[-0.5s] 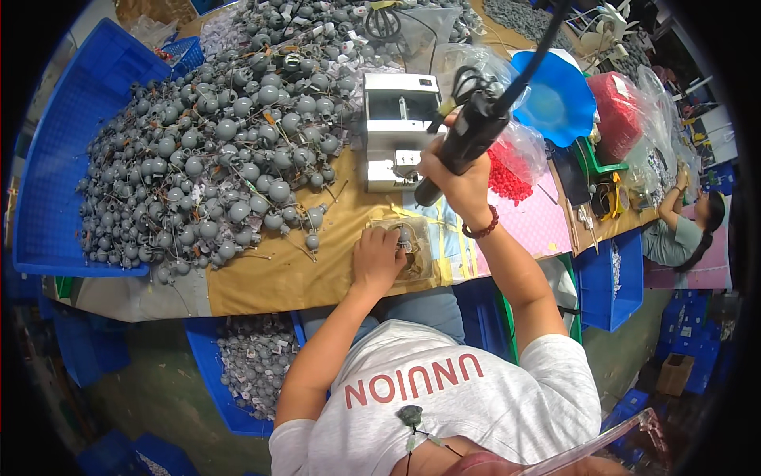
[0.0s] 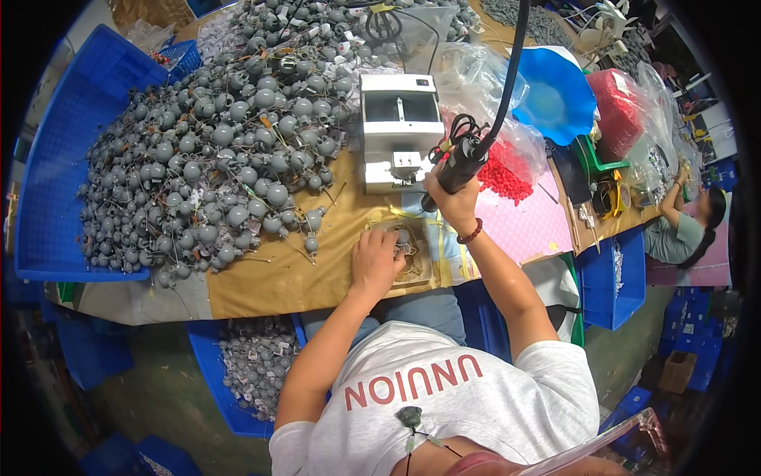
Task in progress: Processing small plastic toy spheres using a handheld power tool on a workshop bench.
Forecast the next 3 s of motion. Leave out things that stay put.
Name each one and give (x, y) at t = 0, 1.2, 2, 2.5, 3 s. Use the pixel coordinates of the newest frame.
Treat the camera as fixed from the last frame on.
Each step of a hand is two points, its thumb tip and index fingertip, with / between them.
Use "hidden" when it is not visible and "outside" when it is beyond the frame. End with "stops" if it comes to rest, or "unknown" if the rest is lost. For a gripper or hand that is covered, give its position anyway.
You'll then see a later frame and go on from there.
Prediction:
black corded electric screwdriver: (458, 168) (454, 110) (443, 191) (436, 223) (431, 234)
right hand: (426, 178)/(436, 167) (414, 125)/(425, 102) (405, 213)/(419, 181) (399, 242)/(410, 220) (391, 251)/(399, 233)

